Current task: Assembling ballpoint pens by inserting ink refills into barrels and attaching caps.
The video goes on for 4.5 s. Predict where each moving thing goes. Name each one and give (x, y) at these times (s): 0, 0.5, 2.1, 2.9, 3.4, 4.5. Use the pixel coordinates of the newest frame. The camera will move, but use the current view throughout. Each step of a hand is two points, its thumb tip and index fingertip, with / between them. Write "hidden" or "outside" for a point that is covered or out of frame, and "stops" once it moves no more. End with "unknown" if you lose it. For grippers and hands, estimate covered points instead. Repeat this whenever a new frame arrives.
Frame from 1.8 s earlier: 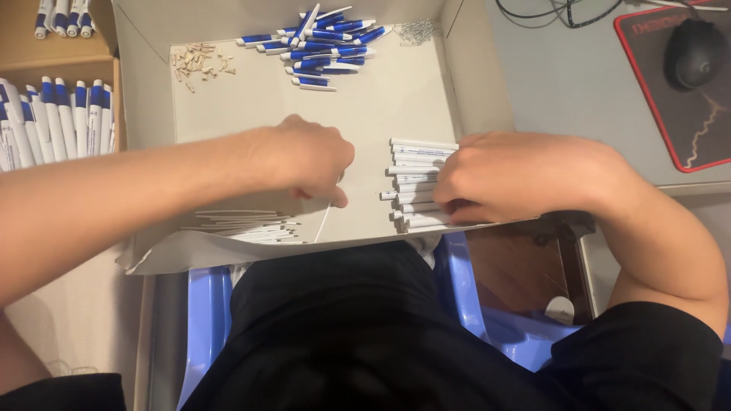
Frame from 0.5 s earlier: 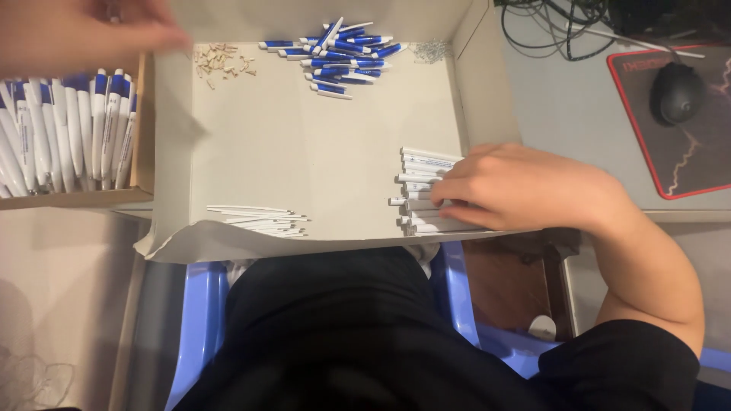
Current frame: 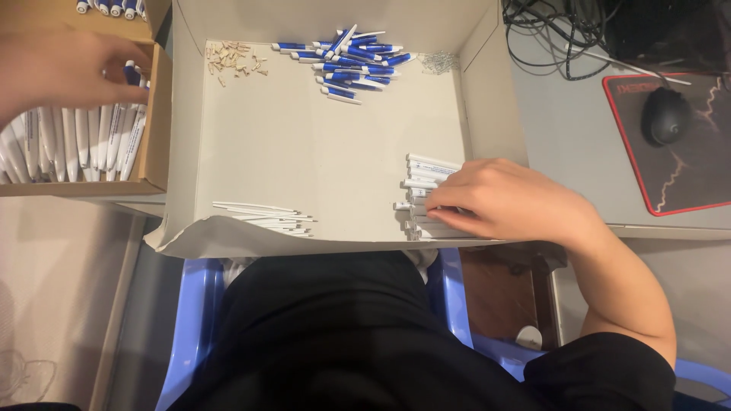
white pen barrel: hidden hidden (251, 44) (379, 154) (381, 159) (380, 160)
blue pen cap with white clip: hidden hidden (140, 11) (321, 155) (326, 157) (326, 166)
left hand: (151, 93)/(146, 76) (150, 91)/(148, 85) (138, 35)/(135, 15) (307, 164)/(313, 155) (316, 169)/(322, 156) (320, 172)/(314, 185)
right hand: (438, 212)/(435, 215) (438, 213)/(437, 216) (437, 157)/(428, 147) (417, 159)/(409, 159) (414, 166)/(410, 167) (424, 153)/(427, 176)

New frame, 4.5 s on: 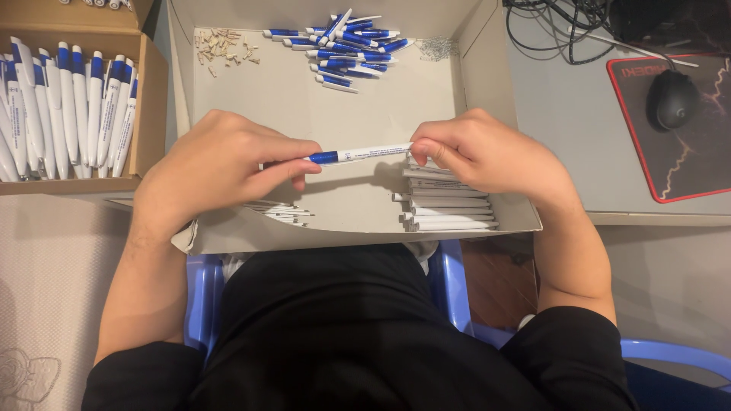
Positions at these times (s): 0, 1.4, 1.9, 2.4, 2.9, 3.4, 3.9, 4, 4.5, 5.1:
left hand: (314, 164)/(309, 177) (305, 153)/(272, 191) stops
right hand: (423, 142)/(426, 167) (414, 152)/(417, 152) (414, 151)/(419, 156) (414, 145)/(419, 158) (424, 139)/(420, 162) (420, 137)/(424, 160) (420, 135)/(419, 159) (414, 145)/(417, 151) (415, 144)/(414, 150) (414, 146)/(413, 147)

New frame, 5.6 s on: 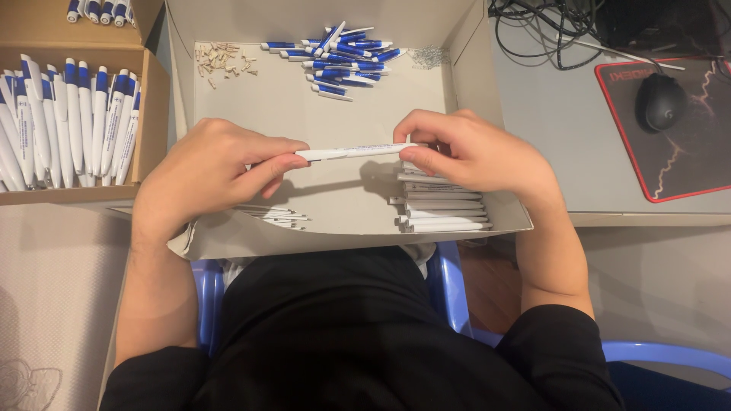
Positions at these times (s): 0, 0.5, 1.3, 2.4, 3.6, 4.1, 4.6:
white pen barrel: (368, 151) (369, 152) (372, 152) (381, 139) (413, 124) (410, 128) (406, 136)
blue pen cap with white clip: (306, 155) (306, 156) (312, 155) (289, 146) hidden hidden hidden
left hand: (299, 157)/(271, 192) (300, 158)/(271, 193) (296, 157)/(277, 192) (274, 148)/(300, 142) unknown
right hand: (405, 153)/(403, 151) (404, 157)/(403, 154) (405, 157)/(401, 153) (415, 148)/(411, 151) (447, 139)/(442, 143) (442, 143)/(439, 149) (439, 148)/(430, 148)

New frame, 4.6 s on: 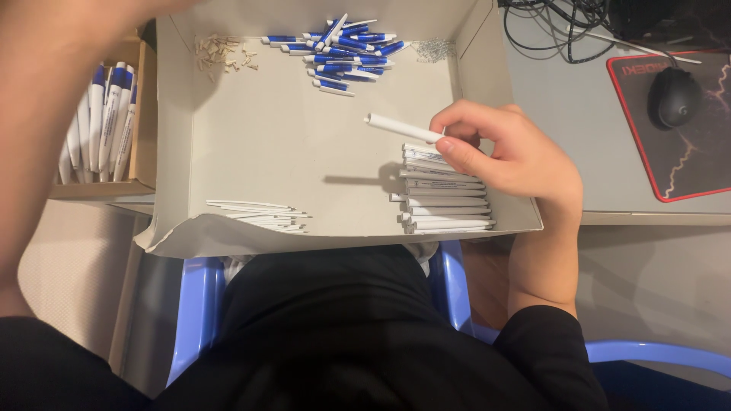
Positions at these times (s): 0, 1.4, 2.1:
white pen barrel: (408, 129) (400, 145) (407, 133)
left hand: (163, 2)/(142, 22) (354, 3)/(340, 20) (350, 141)/(368, 143)
right hand: (442, 142)/(433, 142) (434, 153)/(430, 153) (431, 140)/(424, 125)

